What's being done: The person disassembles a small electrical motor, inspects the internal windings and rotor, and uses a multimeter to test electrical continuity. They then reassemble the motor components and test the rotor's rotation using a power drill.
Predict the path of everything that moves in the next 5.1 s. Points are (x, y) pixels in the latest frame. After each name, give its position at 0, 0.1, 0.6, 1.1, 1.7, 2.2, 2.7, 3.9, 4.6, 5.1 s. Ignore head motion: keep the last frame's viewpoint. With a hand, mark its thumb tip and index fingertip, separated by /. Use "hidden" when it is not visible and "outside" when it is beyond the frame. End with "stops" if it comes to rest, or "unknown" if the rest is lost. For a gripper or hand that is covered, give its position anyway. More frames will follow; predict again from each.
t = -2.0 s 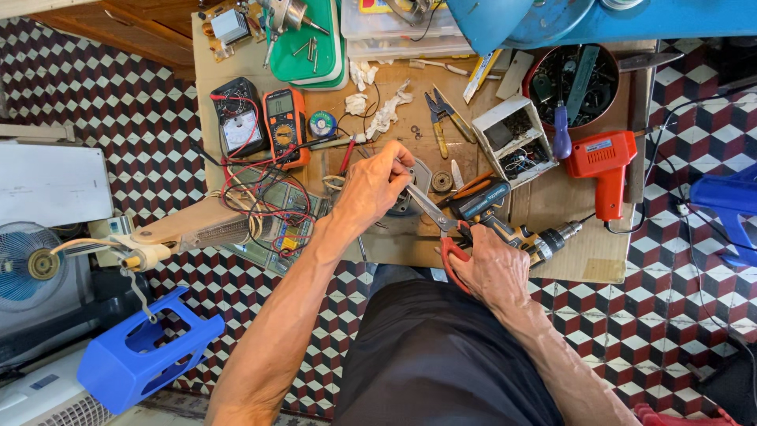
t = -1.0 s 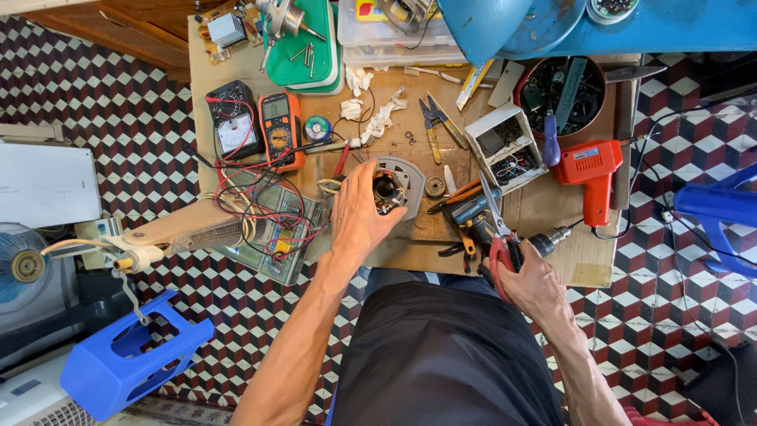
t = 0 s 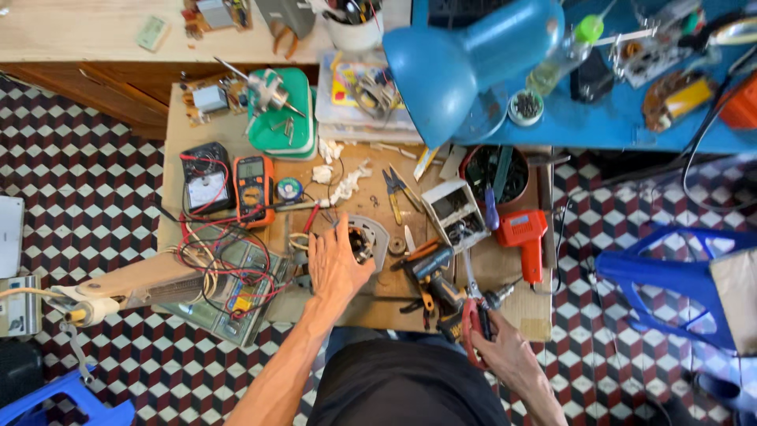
red-handled scissors: (473, 302) (450, 289) (237, 11) outside outside stops
copper-wound motor stator: (357, 243) (354, 241) (324, 237) (349, 243) (347, 240) (351, 237) (356, 233) stops
left hand: (371, 260)/(342, 212) (369, 259)/(339, 210) (354, 262)/(319, 207) (358, 235)/(356, 211) (351, 220)/(352, 201) (358, 213)/(360, 220) (419, 224)/(471, 230) (480, 237)/(486, 247) (470, 272)/(468, 267) (374, 246)/(323, 212)
right hand: (468, 328)/(474, 320) (449, 309)/(455, 295) (259, 39)/(279, 6) outside outside (444, 235)/(449, 234) (481, 246)/(480, 217) (543, 252)/(544, 222) (533, 260)/(522, 230) (493, 261)/(497, 228)

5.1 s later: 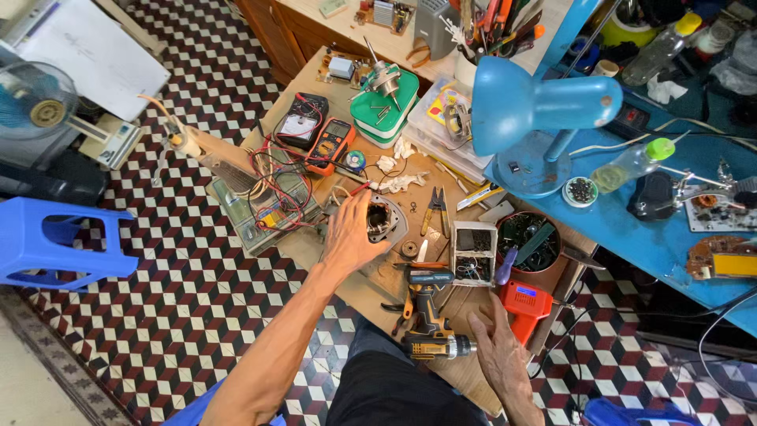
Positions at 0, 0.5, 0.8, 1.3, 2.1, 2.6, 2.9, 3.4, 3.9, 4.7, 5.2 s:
copper-wound motor stator: (377, 219) (383, 202) (434, 185) (448, 174) (456, 179) (454, 180) (452, 183) (444, 187) (442, 186) (430, 184) (433, 183)
left hand: (387, 244)/(366, 191) (392, 220)/(382, 177) (426, 190)/(423, 169) (462, 192)/(441, 153) (450, 199)/(446, 153) (446, 201)/(439, 155) (444, 206)/(439, 161) (442, 210)/(442, 184) (440, 209)/(442, 182) (433, 193)/(427, 185) (431, 192)/(425, 188)
right hand: (475, 320)/(496, 299) (431, 270)/(444, 258) (459, 192)/(449, 186) (483, 174)/(464, 167) (485, 195)/(467, 181) (485, 194)/(463, 180) (484, 195)/(459, 181) (474, 198)/(443, 183) (469, 201)/(439, 186) (457, 193)/(435, 182) (454, 192)/(438, 185)

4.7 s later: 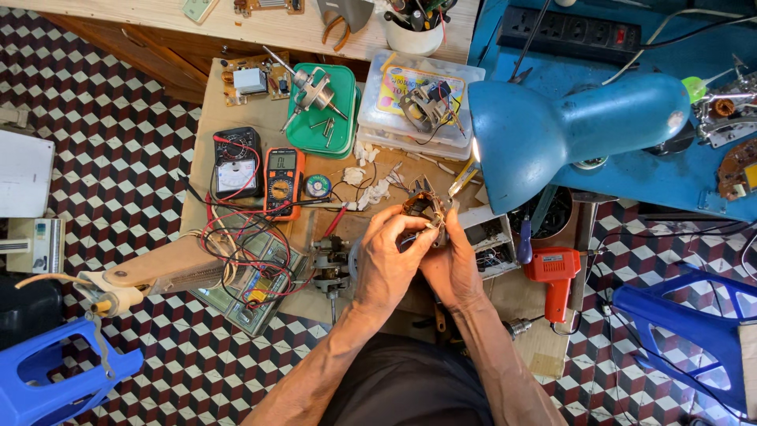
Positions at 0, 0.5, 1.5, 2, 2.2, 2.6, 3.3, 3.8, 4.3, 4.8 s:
copper-wound motor stator: (423, 219) (427, 220) (431, 223) (430, 229) (428, 226) (427, 219) (426, 223) (423, 224) (407, 224) (405, 221)
left hand: (433, 233)/(422, 224) (431, 235)/(420, 229) (441, 241)/(430, 235) (398, 207)/(405, 195) (398, 204)/(410, 199) (399, 199)/(413, 197) (423, 215)/(419, 188) (423, 212)/(420, 188) (389, 216)/(387, 192) (399, 212)/(389, 185)
right hand: (455, 212)/(424, 204) (455, 218)/(430, 208) (458, 221)/(435, 210) (462, 212)/(420, 207) (457, 210)/(420, 203) (458, 201)/(420, 196) (455, 204)/(418, 207) (442, 197)/(409, 210) (405, 182)/(410, 222) (404, 184)/(417, 218)

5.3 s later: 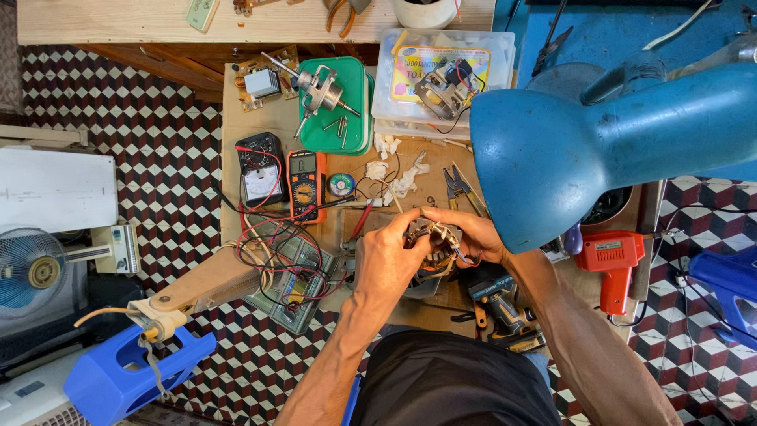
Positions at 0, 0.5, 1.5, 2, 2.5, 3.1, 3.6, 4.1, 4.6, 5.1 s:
copper-wound motor stator: (433, 247) (435, 251) (439, 218) (445, 223) (438, 221) (443, 209) (450, 209) (448, 215) (449, 214) (454, 211)
left hand: (427, 237)/(419, 210) (427, 237)/(423, 212) (414, 199)/(421, 167) (424, 216)/(431, 168) (424, 215)/(405, 185) (427, 220)/(438, 222) (430, 215)/(439, 219) (421, 208)/(436, 210) (423, 214)/(440, 206) (436, 227)/(440, 209)
right hand: (432, 209)/(434, 239) (438, 215)/(428, 236) (461, 195)/(425, 202) (462, 191)/(429, 200) (471, 205)/(450, 198) (452, 227)/(446, 181) (445, 230)/(451, 197) (444, 239)/(452, 199) (442, 239)/(447, 205) (449, 238)/(461, 198)

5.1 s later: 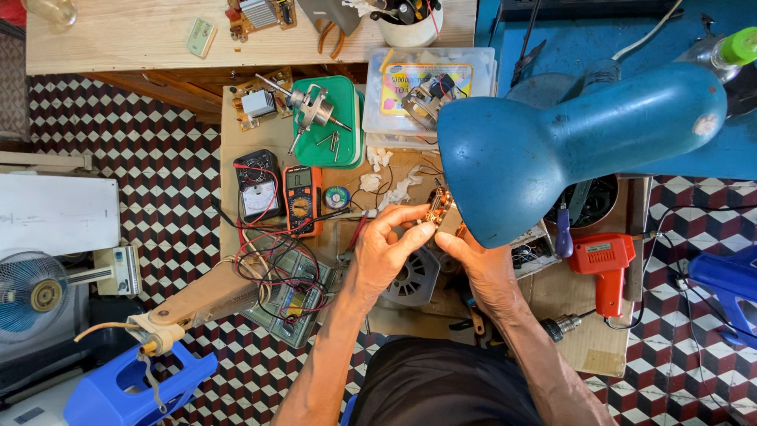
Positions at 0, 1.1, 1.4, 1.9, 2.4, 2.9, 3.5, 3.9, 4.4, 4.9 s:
copper-wound motor stator: (445, 213) (448, 218) (449, 217) (451, 216) (451, 219) (453, 222) (439, 226) (421, 223) (392, 227) (323, 292)
left hand: (427, 228)/(432, 211) (423, 222)/(432, 213) (420, 225)/(431, 218) (427, 227)/(432, 221) (430, 234)/(435, 219) (431, 235)/(434, 219) (432, 233)/(438, 241) (388, 218)/(408, 210) (347, 231)/(373, 212) (273, 306)/(297, 285)
right hand: (441, 239)/(452, 201) (442, 243)/(453, 202) (440, 245)/(452, 205) (441, 245)/(448, 207) (443, 244)/(449, 207) (446, 246)/(454, 204) (434, 250)/(467, 194) (480, 245)/(482, 203) (459, 253)/(446, 235) (506, 219)/(496, 220)

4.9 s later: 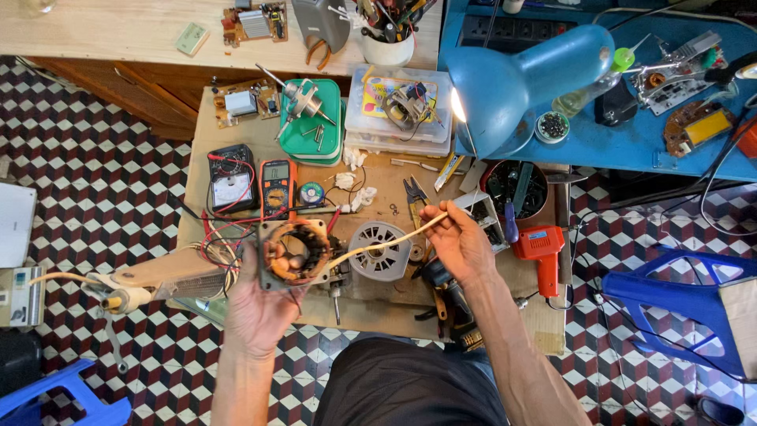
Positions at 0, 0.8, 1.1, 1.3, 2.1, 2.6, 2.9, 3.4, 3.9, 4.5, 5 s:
copper-wound motor stator: (295, 251) (214, 363) (203, 412) (223, 424) (294, 366) (292, 364) (325, 338) (347, 247) (340, 248) (334, 244) hidden
fan motor with shaft and gearbox: (336, 272) (336, 272) (336, 272) (336, 272) (336, 272) (336, 272) (336, 272) (336, 272) (327, 265) (289, 266) (303, 223)
crumpled white tissue strip: hidden (480, 211) (462, 218) stops
left hand: (248, 250)/(274, 235) (157, 386)/(177, 358) (160, 425)/(183, 410) outside/(233, 420) (304, 361)/(325, 365) (308, 370)/(328, 366) (343, 354)/(355, 347) (306, 318)/(297, 307) (341, 275)/(306, 273) (282, 287)/(289, 271) (292, 264)/(251, 186)
right hand: (453, 204)/(445, 206) (472, 235)/(479, 223) (380, 345)/(384, 305) outside/(301, 355) (307, 377)/(352, 327) (326, 369)/(365, 333) (364, 334)/(385, 306) (368, 244)/(372, 228) (366, 244)/(389, 224) (374, 245)/(390, 225) (326, 232)/(339, 193)

